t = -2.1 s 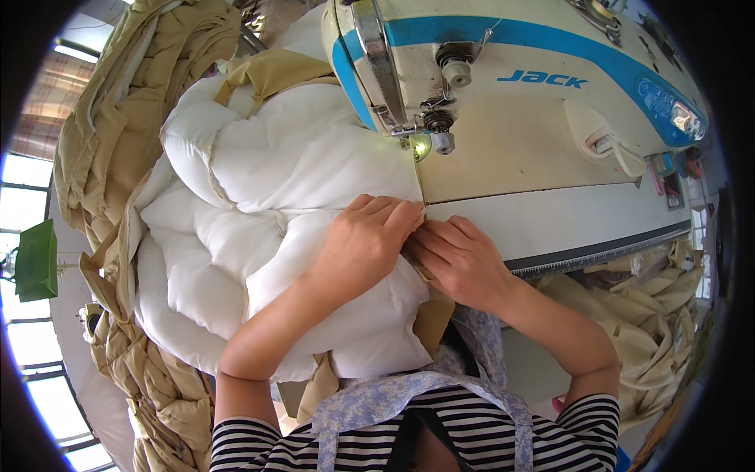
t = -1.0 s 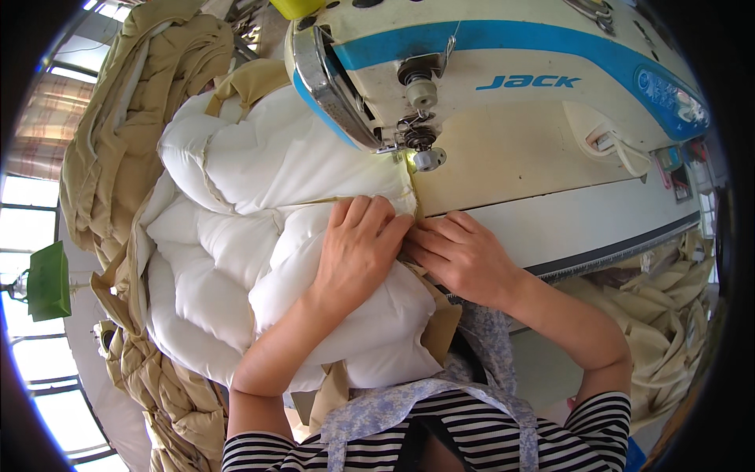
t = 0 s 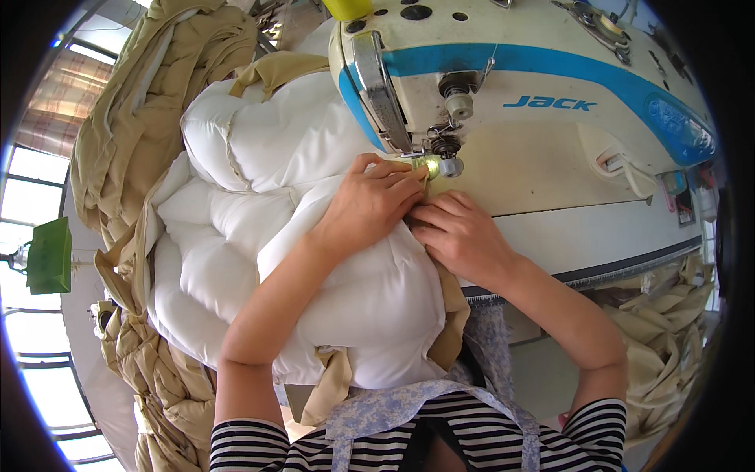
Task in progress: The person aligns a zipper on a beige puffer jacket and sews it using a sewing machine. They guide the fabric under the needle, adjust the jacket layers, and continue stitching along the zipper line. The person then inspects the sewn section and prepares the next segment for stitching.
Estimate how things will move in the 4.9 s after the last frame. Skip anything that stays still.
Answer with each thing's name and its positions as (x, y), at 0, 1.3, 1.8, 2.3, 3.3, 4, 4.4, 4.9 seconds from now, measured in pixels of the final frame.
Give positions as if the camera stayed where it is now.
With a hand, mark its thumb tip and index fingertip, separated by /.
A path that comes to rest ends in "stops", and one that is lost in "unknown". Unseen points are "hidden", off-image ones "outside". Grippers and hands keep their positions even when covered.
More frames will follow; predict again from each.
left hand: (407, 203)/(419, 186) (390, 300)/(377, 284) (378, 247)/(365, 231) (409, 272)/(418, 266) (405, 238)/(406, 227) (407, 294)/(412, 285) (410, 283)/(414, 278) (417, 279)/(420, 272)
right hand: (429, 243)/(416, 234) (395, 360)/(393, 355) (404, 356)/(391, 347) (407, 379)/(389, 358) (407, 337)/(393, 325) (410, 375)/(394, 362) (412, 391)/(398, 370) (414, 388)/(396, 367)

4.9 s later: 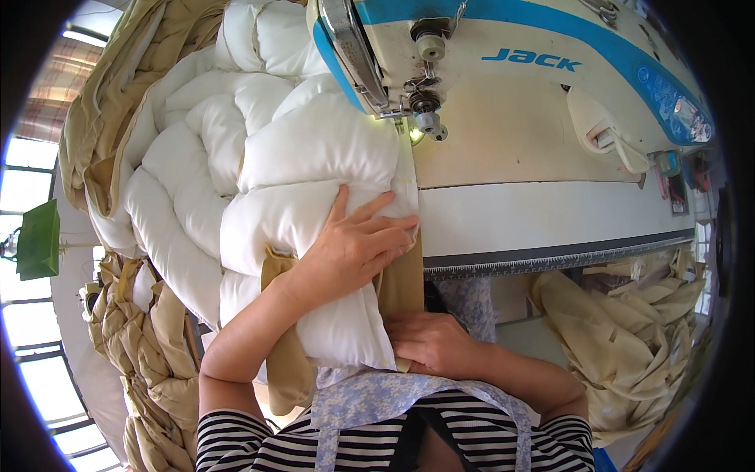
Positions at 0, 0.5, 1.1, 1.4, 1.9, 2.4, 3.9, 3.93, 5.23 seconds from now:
beige puffer jacket with white padded lining: (276, 186) (273, 172) (267, 180) (271, 182) (275, 183) (267, 169) (274, 174) (274, 173) (269, 162)
left hand: (397, 250)/(401, 242) (393, 199)/(394, 195) (343, 241)/(338, 228) (371, 227)/(374, 212) (391, 235)/(394, 226) (392, 193)/(395, 183) (378, 233)/(390, 220) (383, 233)/(396, 222) (397, 187)/(408, 172)
right hand: (395, 365)/(376, 342) (397, 306)/(382, 294) (384, 356)/(373, 345) (389, 357)/(378, 341) (393, 371)/(376, 352) (404, 335)/(378, 316) (379, 351)/(382, 335) (381, 354)/(381, 338) (398, 320)/(389, 305)

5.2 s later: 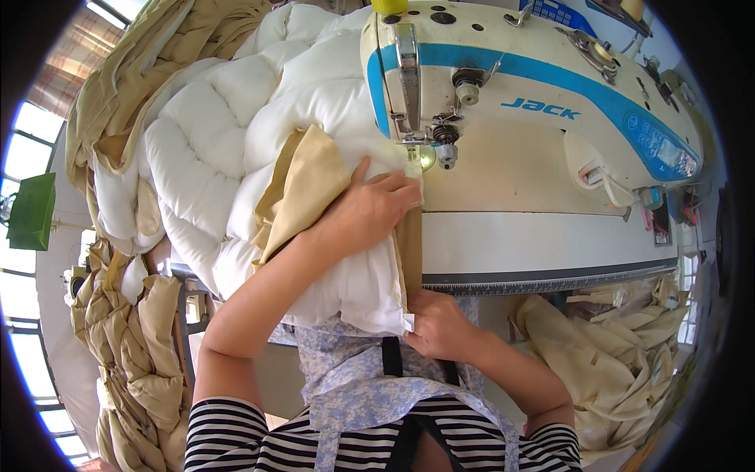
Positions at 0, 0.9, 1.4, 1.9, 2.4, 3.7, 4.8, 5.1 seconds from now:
left hand: (403, 209)/(414, 196) (288, 286)/(287, 264) (339, 217)/(356, 206) (352, 232)/(359, 219) (352, 228)/(350, 211) (326, 232)/(327, 217) (329, 217)/(331, 206) (304, 248)/(308, 236)
right hand: (394, 333)/(387, 319) (399, 331)/(396, 315) (397, 329)/(390, 309) (401, 333)/(391, 315) (393, 334)/(383, 317) (427, 308)/(422, 286) (412, 304)/(405, 298) (412, 303)/(407, 298)

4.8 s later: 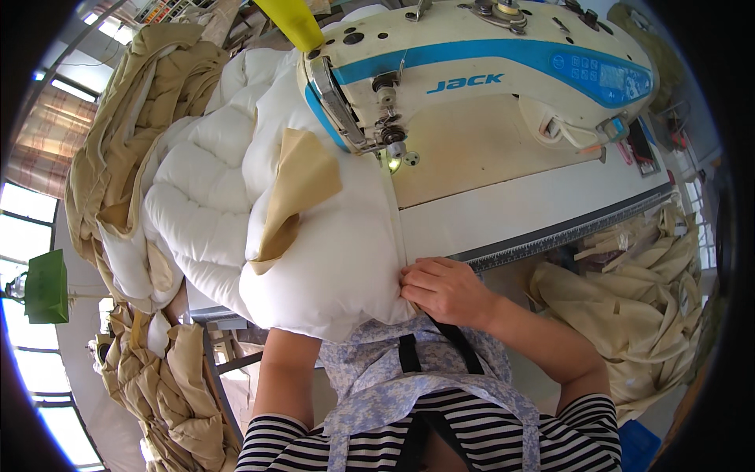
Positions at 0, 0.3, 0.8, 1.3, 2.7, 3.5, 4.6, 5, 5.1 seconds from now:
beige puffer jacket with white padded lining: (281, 198) (278, 202) (279, 188) (283, 181) (273, 209) (280, 205) (277, 205) (268, 193) (268, 189)
left hand: (324, 238)/(324, 227) (308, 270)/(310, 259) (311, 254)/(313, 244) (310, 255)/(314, 247) (323, 228)/(334, 204) (366, 231)/(368, 216) (385, 233)/(394, 222) (377, 198)/(383, 184) (361, 220)/(368, 199)
right hand: (414, 297)/(406, 293) (415, 296)/(408, 293) (414, 296)/(409, 292) (412, 295)/(407, 289) (411, 298)/(406, 292) (393, 318)/(398, 305) (398, 308)/(410, 303) (387, 269)/(395, 263) (389, 276)/(391, 265)

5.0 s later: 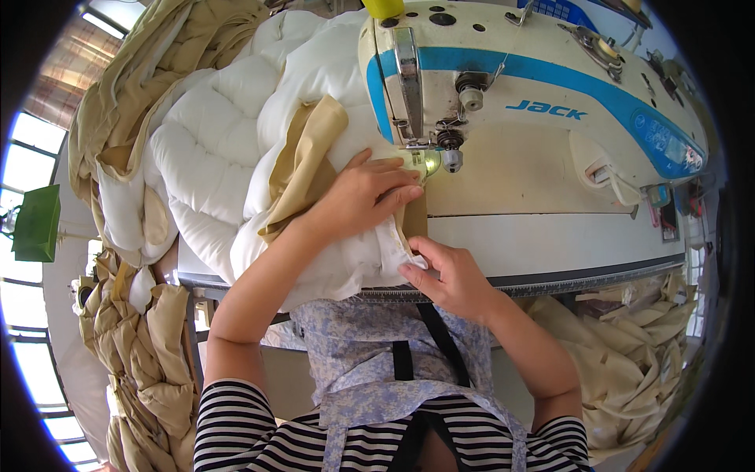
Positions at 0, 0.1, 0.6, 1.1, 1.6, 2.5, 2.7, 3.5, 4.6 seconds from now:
beige puffer jacket with white padded lining: (289, 165) (289, 161) (292, 179) (288, 181) (289, 175) (289, 169) (286, 168) (285, 167) (293, 168)
left hand: (408, 197)/(416, 183) (385, 217)/(397, 195) (403, 274)/(404, 252) (415, 265)/(412, 247) (397, 246)/(389, 243) (377, 238)/(371, 235) (376, 238)/(369, 235) (376, 236)/(368, 234) (402, 264)/(414, 247)
right hand: (402, 275)/(411, 270) (404, 284)/(407, 273) (422, 270)/(427, 260) (429, 261)/(434, 252) (423, 254)/(429, 235) (406, 231)/(400, 230) (399, 236)/(397, 230) (396, 226)/(397, 213) (443, 269)/(437, 259)

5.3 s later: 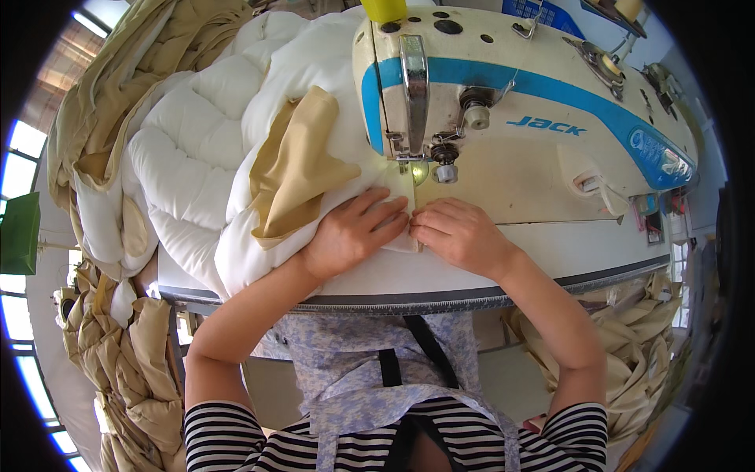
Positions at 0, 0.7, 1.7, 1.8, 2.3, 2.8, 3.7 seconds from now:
left hand: (381, 232)/(397, 218) (377, 232)/(395, 217) (401, 204)/(398, 193) (399, 201)/(395, 190) (389, 192)/(383, 184) (393, 201)/(388, 189) (384, 229)/(403, 212)
right hand: (424, 238)/(419, 232) (423, 222)/(420, 217) (414, 206)/(419, 194) (410, 208)/(418, 195) (399, 206)/(416, 197) (407, 200)/(412, 186) (430, 217)/(424, 212)

